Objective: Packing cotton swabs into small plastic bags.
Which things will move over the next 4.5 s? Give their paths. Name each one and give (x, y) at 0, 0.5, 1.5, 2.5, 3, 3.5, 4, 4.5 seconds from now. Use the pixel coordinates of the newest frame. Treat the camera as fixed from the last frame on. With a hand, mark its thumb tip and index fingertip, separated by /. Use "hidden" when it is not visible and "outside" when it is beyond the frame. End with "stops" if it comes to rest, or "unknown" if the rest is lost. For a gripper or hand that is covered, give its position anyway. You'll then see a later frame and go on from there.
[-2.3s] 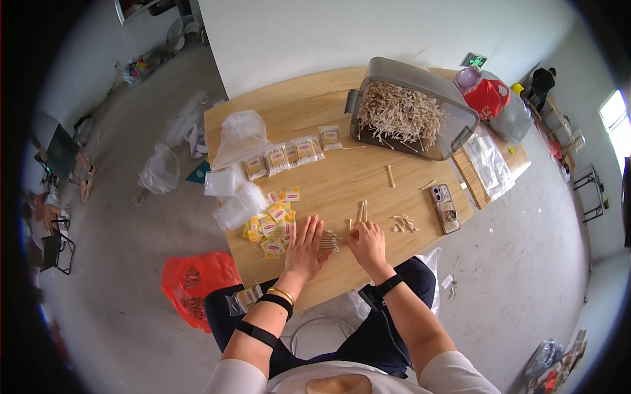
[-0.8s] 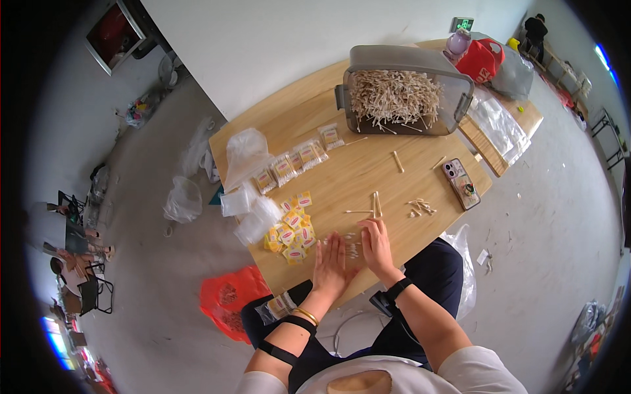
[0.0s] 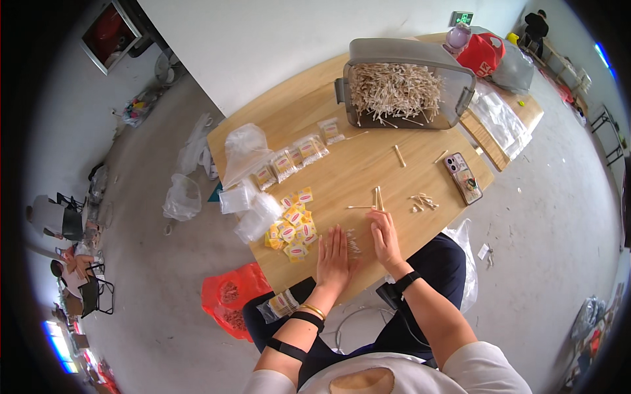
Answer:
small clear plastic bag with yellow label: (277, 306) (277, 306) (277, 306) (277, 306) (292, 295) stops
aligned bunch of cotton swabs: (349, 243) (344, 250) (341, 251) (347, 248) (311, 286) (301, 291) stops
left hand: (359, 259)/(341, 231) (351, 268)/(330, 238) (353, 263)/(323, 238) (295, 277)/(273, 261) (267, 287)/(278, 296) (266, 287)/(281, 290) stops
right hand: (374, 225)/(369, 216) (364, 248)/(363, 228) (347, 266)/(352, 229) (343, 268)/(348, 232) (316, 302)/(310, 270) (306, 307)/(300, 275) stops

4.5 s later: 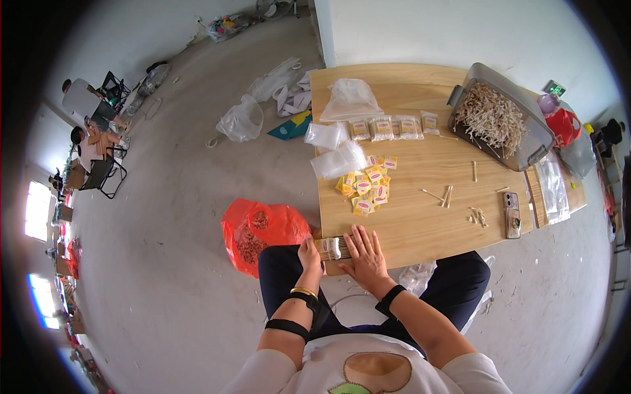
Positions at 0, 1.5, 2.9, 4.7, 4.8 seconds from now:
left hand: (305, 232)/(317, 239) (307, 230)/(311, 240) (326, 242)/(320, 234) (405, 242)/(415, 219) (406, 241)/(416, 217)
right hand: (338, 265)/(347, 233) (334, 264)/(346, 232) (427, 231)/(441, 218) (456, 159)/(454, 152) (456, 163)/(454, 156)

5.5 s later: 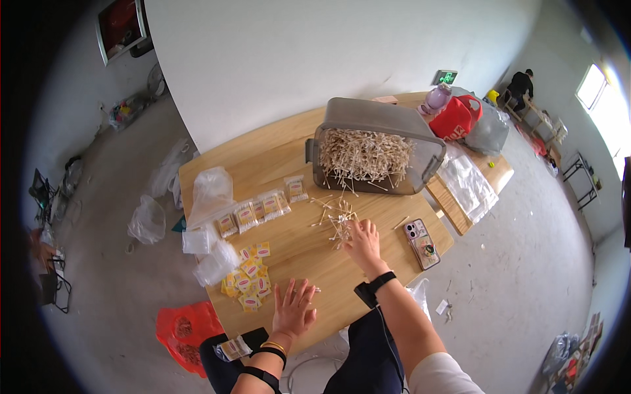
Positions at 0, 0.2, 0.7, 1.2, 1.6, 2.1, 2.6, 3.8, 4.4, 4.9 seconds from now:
loose handful of cotton swabs: (343, 227) (324, 237) (320, 248) (310, 266) (307, 276) (310, 279) stops
right hand: (345, 242)/(350, 226) (327, 246)/(329, 239) (332, 256)/(337, 247) (317, 271)/(320, 263) (305, 270)/(308, 264) (319, 269)/(318, 267) (336, 274)/(336, 273) (366, 256)/(364, 258) (342, 276)/(337, 268) (336, 279)/(336, 276)

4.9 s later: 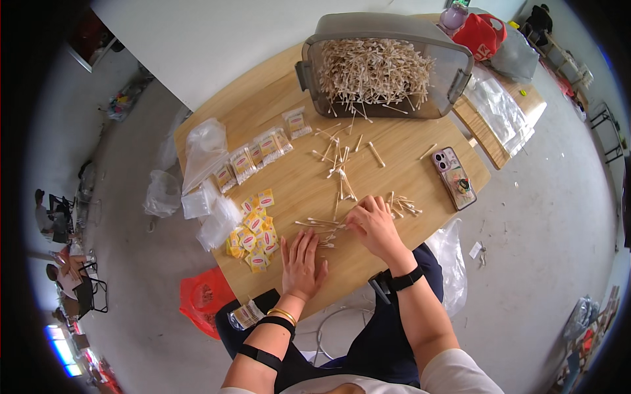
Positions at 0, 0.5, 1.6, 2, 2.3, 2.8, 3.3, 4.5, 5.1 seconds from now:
wooden cotton swab: hidden hidden (361, 229) (360, 229) (354, 232) (343, 234) (317, 243) (309, 246) (309, 258)
left hand: (324, 263)/(316, 236) (324, 263)/(314, 238) (323, 263)/(316, 238) (322, 263)/(316, 237) (324, 263)/(315, 237) (321, 264)/(313, 239) (318, 247)/(311, 237) (304, 250)/(303, 249) (304, 263)/(296, 254)
right hand: (353, 225)/(352, 221) (350, 224)/(349, 219) (364, 214)/(365, 210) (366, 231)/(366, 226) (363, 233)/(364, 228) (356, 237)/(353, 231) (330, 240)/(326, 237) (321, 244)/(317, 240) (343, 208)/(345, 207)

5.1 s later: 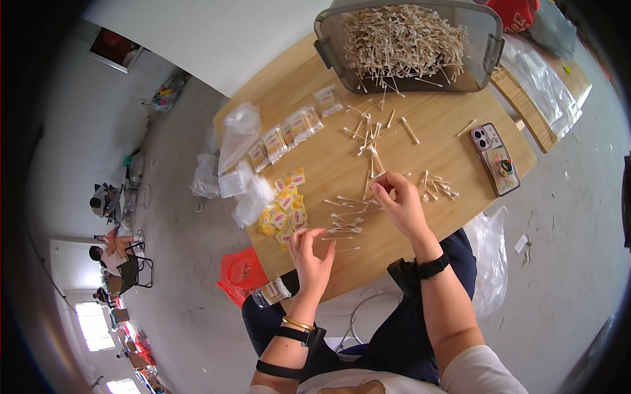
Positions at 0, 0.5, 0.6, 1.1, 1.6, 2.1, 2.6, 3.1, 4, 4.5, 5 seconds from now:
loose handful of cotton swabs: (343, 224) (350, 223) (349, 223) (359, 223) stops
wooden cotton swab: hidden hidden (341, 219) (351, 208) (387, 180) (413, 161) stops
left hand: (334, 243)/(325, 233) (344, 227)/(343, 225) (340, 224)/(339, 221) (345, 215)/(342, 213) (347, 212)/(344, 205) (344, 210)/(344, 199) (326, 213)/(328, 206) (333, 213)/(334, 209) (346, 213)/(343, 213) (346, 211)/(343, 212) (331, 212)/(332, 203)
right hand: (373, 187)/(376, 187) (372, 188)/(375, 188) (372, 189)/(374, 187) (353, 213)/(352, 206) (387, 190)/(388, 185) (397, 187)/(396, 181) (384, 197)/(383, 195) (376, 202)/(378, 200) (360, 209)/(359, 205) (360, 207)/(360, 204) (384, 186)/(384, 182)

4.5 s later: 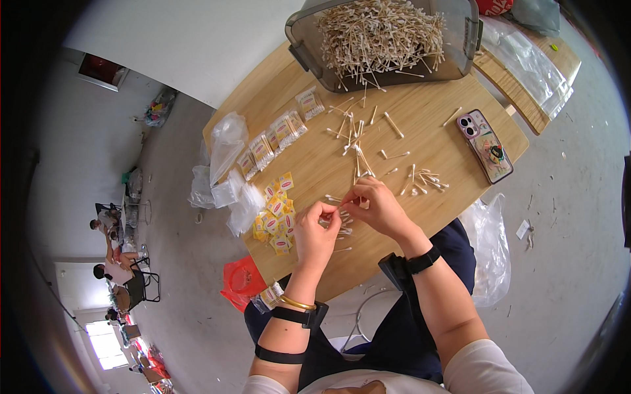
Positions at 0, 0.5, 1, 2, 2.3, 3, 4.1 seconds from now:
loose handful of cotton swabs: (343, 227) (343, 227) (343, 227) (343, 227) (343, 227) (337, 225) (329, 229)
wooden cotton swab: hidden (360, 211) (354, 212) (346, 212) (347, 211) (341, 217) hidden
left hand: (335, 212)/(332, 213) (322, 214)/(322, 205) (338, 221)/(336, 214) (341, 215)/(337, 216) (339, 215)/(336, 215) (320, 227)/(327, 219) (356, 252)/(319, 214)
right hand: (348, 207)/(348, 204) (372, 184)/(371, 179) (368, 208)/(368, 206) (355, 213)/(358, 208) (356, 212)/(359, 207) (356, 202)/(358, 200) (357, 194)/(346, 183)

